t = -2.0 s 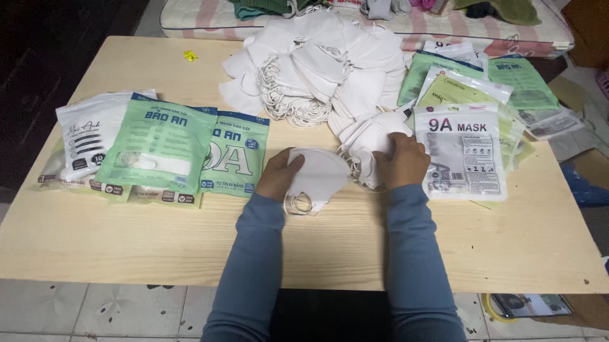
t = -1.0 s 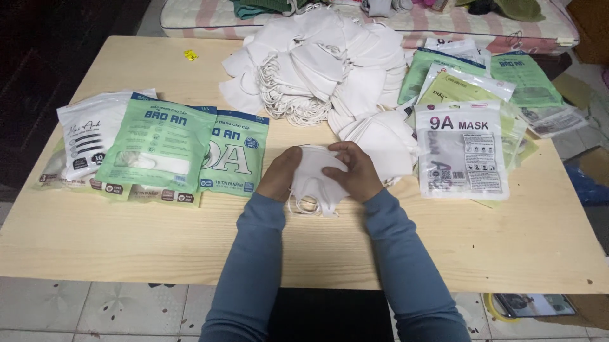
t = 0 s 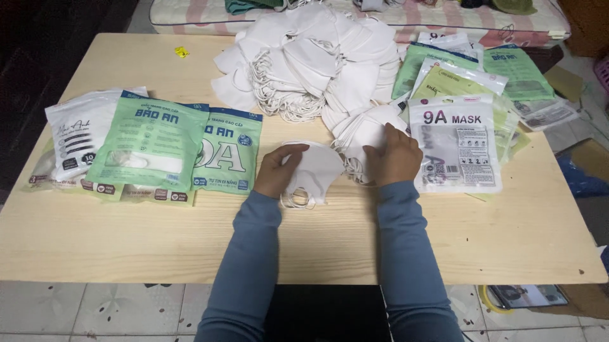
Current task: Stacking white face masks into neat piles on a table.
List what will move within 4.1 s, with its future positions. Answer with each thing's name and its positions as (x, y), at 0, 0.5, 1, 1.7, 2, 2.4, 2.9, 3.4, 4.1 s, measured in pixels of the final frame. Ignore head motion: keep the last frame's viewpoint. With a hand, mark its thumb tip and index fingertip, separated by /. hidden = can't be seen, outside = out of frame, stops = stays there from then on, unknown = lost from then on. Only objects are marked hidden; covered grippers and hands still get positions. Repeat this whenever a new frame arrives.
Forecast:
white face mask: (371, 138) (363, 150) (344, 185) (314, 172) (314, 172) (316, 172) (314, 174) hidden hidden
white face mask: hidden hidden (376, 138) (376, 138) (376, 138) (376, 138) (371, 143) (329, 179) (321, 172)
left hand: (301, 153)/(306, 145) (287, 141)/(300, 144) (279, 134)/(294, 143) (298, 152)/(299, 152) (292, 152)/(294, 147) (295, 153)/(302, 149) (293, 154)/(298, 152) (298, 156)/(305, 154) (294, 152)/(300, 149)
right hand: (367, 148)/(388, 126) (373, 134)/(380, 130) (341, 163)/(339, 151) (367, 150)/(388, 126) (367, 151)/(384, 135) (370, 150)/(392, 127) (388, 140)/(385, 141) (339, 156)/(344, 146) (353, 144)/(353, 143)

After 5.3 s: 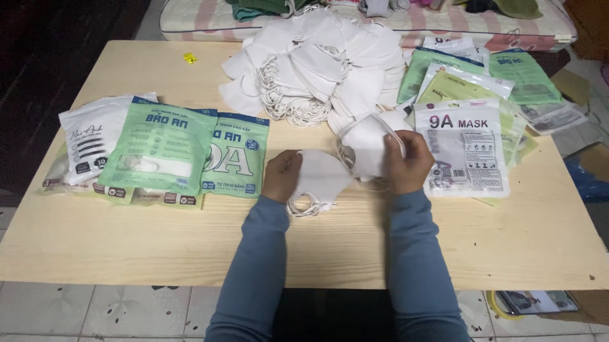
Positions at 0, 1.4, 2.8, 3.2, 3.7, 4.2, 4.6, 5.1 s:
stack of white face masks: (318, 180) (322, 180) (319, 188) stops
white face mask: (369, 144) (326, 176) hidden hidden hidden hidden hidden hidden
white face mask: hidden (379, 139) (330, 183) (329, 185) (331, 185) (330, 184) (327, 184) hidden
white face mask: hidden hidden (381, 140) (381, 140) (381, 140) (372, 144) (378, 156) (331, 185)
left hand: (297, 156)/(304, 154) (304, 160)/(308, 152) (307, 162)/(311, 155) (311, 164)/(316, 158) stops
right hand: (389, 135)/(396, 134) (378, 152)/(399, 128) (341, 164)/(343, 158) (340, 166)/(341, 162) (375, 142)/(384, 137) (384, 146)/(392, 136) (396, 136)/(403, 133) (340, 165)/(342, 159)

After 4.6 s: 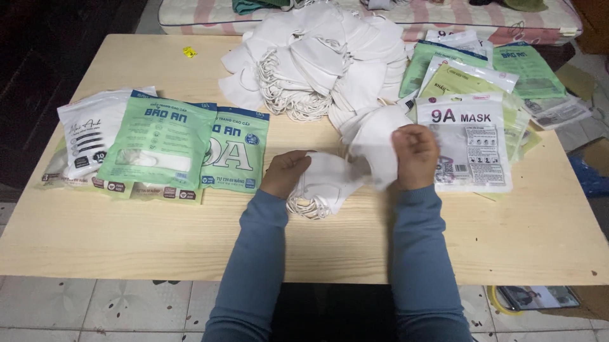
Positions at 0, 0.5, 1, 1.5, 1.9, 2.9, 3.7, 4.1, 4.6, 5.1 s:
white face mask: (379, 150) (331, 180) (331, 177) (333, 180) hidden hidden hidden hidden hidden hidden
white face mask: hidden (382, 131) (382, 131) (376, 136) (353, 165) (333, 178) (331, 177) (332, 178) hidden hidden
white face mask: hidden hidden hidden hidden (381, 130) (381, 130) (381, 130) (381, 133) (336, 176) (340, 163)
right hand: (397, 130)/(404, 127) (340, 160)/(343, 154) (357, 142)/(356, 142) (379, 146)/(396, 126) (360, 151)/(369, 138) (378, 149)/(386, 133) (375, 147)/(387, 132) (385, 146)/(389, 135) (342, 166)/(345, 135) (365, 143)/(368, 138)

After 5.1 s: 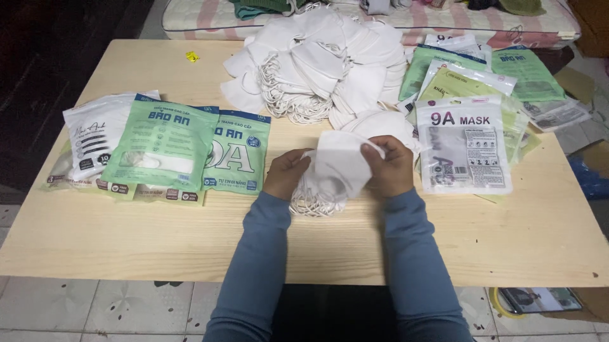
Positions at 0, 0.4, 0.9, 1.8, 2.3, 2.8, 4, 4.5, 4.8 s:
stack of white face masks: (318, 188) (323, 182) (325, 179) (326, 179) (323, 189) (324, 184) (300, 161) (305, 156) (312, 156)
white face mask: (341, 164) (329, 173) (330, 173) (330, 174) hidden hidden hidden hidden hidden
white face mask: (386, 128) (386, 128) (386, 128) (376, 136) (348, 153) (331, 176) hidden hidden hidden
left hand: (309, 157)/(313, 151) (305, 154)/(310, 148) (308, 159)/(308, 151) (308, 159)/(309, 151) (317, 164)/(322, 151) (314, 164)/(319, 152) (279, 166)/(287, 157) (274, 141)/(276, 130) (283, 142)/(279, 130)
right hand: (365, 145)/(368, 140) (344, 156)/(348, 154) (374, 139)/(377, 138) (389, 144)/(395, 131) (344, 160)/(357, 121) (362, 156)/(358, 148) (376, 140)/(376, 140) (322, 181)/(327, 158) (350, 155)/(361, 130)

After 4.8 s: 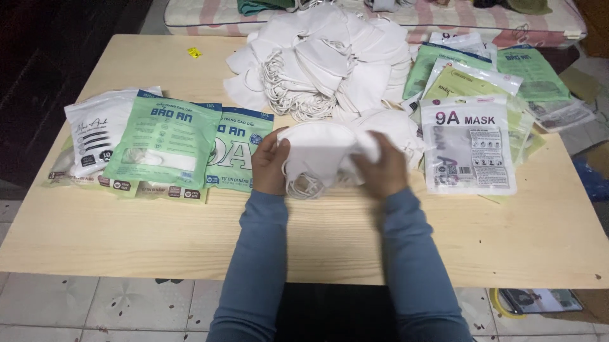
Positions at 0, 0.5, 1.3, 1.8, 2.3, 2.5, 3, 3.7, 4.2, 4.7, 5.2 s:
stack of white face masks: (316, 155) (326, 168) (318, 173) (323, 176) (323, 173) (324, 173) (325, 170) (323, 173) stops
white face mask: hidden (380, 138) (350, 162) (329, 170) (328, 169) (328, 170) (329, 166) (327, 169) (328, 171) (322, 169) (323, 168)
white face mask: hidden hidden hidden (379, 140) (379, 140) (379, 140) (377, 142) (387, 137) (420, 153) (371, 151) (372, 145)
left hand: (286, 141)/(283, 128) (304, 153)/(305, 132) (306, 152)/(311, 147) (309, 151)/(314, 155) (307, 151)/(309, 152) (308, 152)/(307, 150) (301, 148)/(306, 143) stops
right hand: (354, 154)/(365, 129) (382, 153)/(406, 122) (370, 154)/(372, 137) (339, 158)/(343, 149) (383, 150)/(405, 131) (383, 151)/(402, 139) (398, 145)/(403, 143) (422, 130)/(435, 129) (447, 132)/(444, 130) (397, 136)/(404, 131) (378, 150)/(396, 130)

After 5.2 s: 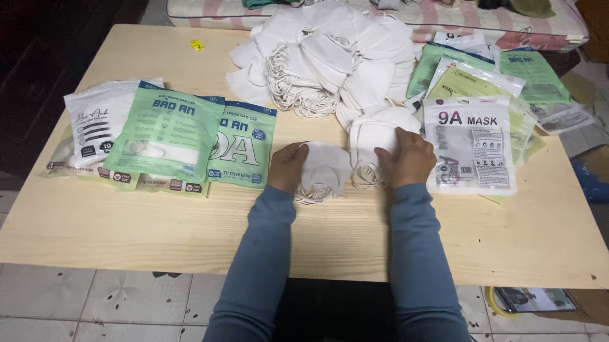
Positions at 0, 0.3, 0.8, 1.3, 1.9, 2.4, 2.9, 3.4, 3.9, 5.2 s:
white face mask: (375, 144) (380, 141) (333, 166) (330, 159) (328, 168) hidden hidden hidden hidden hidden
white face mask: hidden hidden (389, 133) (389, 133) (380, 142) (334, 168) (326, 158) (329, 164) hidden hidden
white face mask: hidden hidden hidden hidden hidden (387, 134) (387, 134) (399, 135) (331, 169) hidden
white face mask: hidden hidden hidden hidden hidden hidden hidden hidden (389, 135) (341, 164)
right hand: (379, 150)/(399, 130) (389, 136)/(397, 133) (337, 163)/(346, 155) (377, 138)/(378, 138) (388, 141)/(404, 131) (343, 159)/(350, 153) (377, 149)/(394, 130) (420, 132)/(425, 132) (340, 157)/(347, 153) (359, 147)/(367, 139)

